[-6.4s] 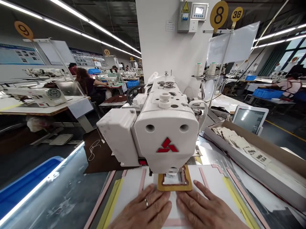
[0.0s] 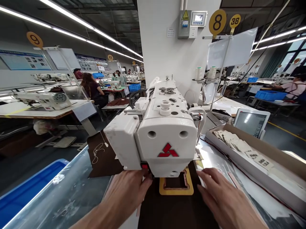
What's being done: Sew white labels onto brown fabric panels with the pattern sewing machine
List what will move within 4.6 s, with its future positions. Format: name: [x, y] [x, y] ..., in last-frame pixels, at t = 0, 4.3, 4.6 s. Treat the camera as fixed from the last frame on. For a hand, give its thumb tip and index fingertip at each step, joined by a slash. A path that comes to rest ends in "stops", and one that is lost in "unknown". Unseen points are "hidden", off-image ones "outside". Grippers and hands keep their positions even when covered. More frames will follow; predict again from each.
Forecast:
brown fabric panel: [173, 202] hidden [177, 191]
white BIMBA Y LOLA label: hidden [241, 188] [192, 219]
right hand: [203, 187]/[196, 176] [250, 181]/[245, 185] [196, 203]/[198, 217]

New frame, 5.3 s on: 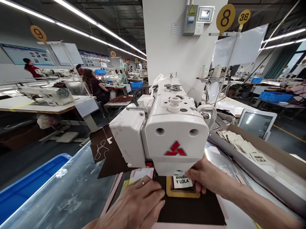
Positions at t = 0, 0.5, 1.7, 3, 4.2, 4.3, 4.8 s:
brown fabric panel: [185, 200] [187, 202] [177, 200] stops
white BIMBA Y LOLA label: [182, 179] [182, 182] [179, 185] [178, 185] [176, 185] stops
left hand: [160, 198]/[166, 201] [166, 199]/[173, 186] [168, 204]/[171, 198] [172, 213]/[177, 189] [168, 212]/[177, 189] [172, 212]/[179, 190] [169, 215]/[176, 193]
right hand: [185, 174]/[187, 176] [185, 175]/[189, 180] [185, 184]/[177, 185] [180, 206]/[177, 185] [182, 206]/[176, 186] stops

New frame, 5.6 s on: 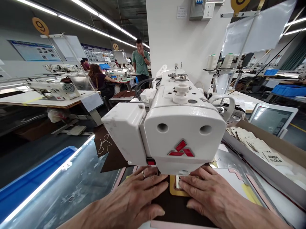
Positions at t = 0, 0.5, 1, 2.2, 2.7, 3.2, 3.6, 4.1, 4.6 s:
brown fabric panel: [176, 200] [177, 200] [177, 202] [176, 188] [168, 199] [162, 204] [162, 203] [156, 203] [170, 201]
white BIMBA Y LOLA label: [180, 182] [179, 181] [179, 183] hidden [170, 179] stops
left hand: [157, 208]/[169, 185] [161, 214]/[173, 188] [160, 214]/[174, 189] [158, 197]/[170, 182] [137, 226]/[151, 201] [155, 206]/[162, 184] [158, 201]/[164, 182] [146, 187]/[156, 177] [162, 204]/[171, 189]
right hand: [186, 205]/[179, 185] [187, 204]/[179, 185] [186, 202]/[180, 186] [186, 186]/[179, 178] [197, 208]/[186, 190] [177, 219]/[172, 195] [176, 218]/[171, 195] [176, 219]/[171, 194] [177, 217]/[173, 193]

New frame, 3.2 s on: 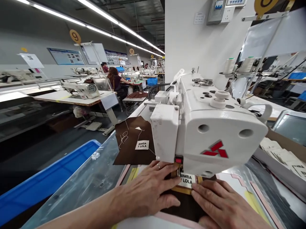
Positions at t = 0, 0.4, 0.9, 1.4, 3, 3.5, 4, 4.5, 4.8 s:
brown fabric panel: [184, 200] [183, 198] [177, 198] [190, 198] [174, 192] [184, 197] [182, 198] [178, 198] [178, 199]
left hand: [176, 200]/[182, 181] [179, 196]/[183, 180] [167, 182]/[176, 174] [182, 200]/[191, 187] [153, 180]/[162, 173] [169, 188]/[178, 183] [171, 203]/[180, 189] stops
right hand: [200, 215]/[192, 193] [199, 215]/[191, 193] [198, 215]/[191, 192] [199, 214]/[193, 191] [203, 216]/[195, 195] [199, 211]/[194, 193] [190, 184]/[189, 190] [189, 183]/[185, 185] [187, 180]/[186, 186]

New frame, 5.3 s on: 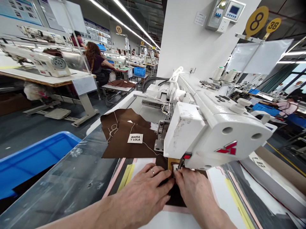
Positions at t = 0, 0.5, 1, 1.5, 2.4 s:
brown fabric panel: [175, 191] [175, 191] [181, 187] [184, 187] [186, 186]
left hand: [170, 196]/[176, 184] [170, 195]/[176, 183] [164, 193]/[176, 178] [168, 180]/[177, 174] [166, 189]/[176, 175]
right hand: [181, 173]/[179, 177] [182, 177]/[177, 176] [199, 191]/[192, 185] [203, 200]/[193, 187] [208, 191]/[199, 186]

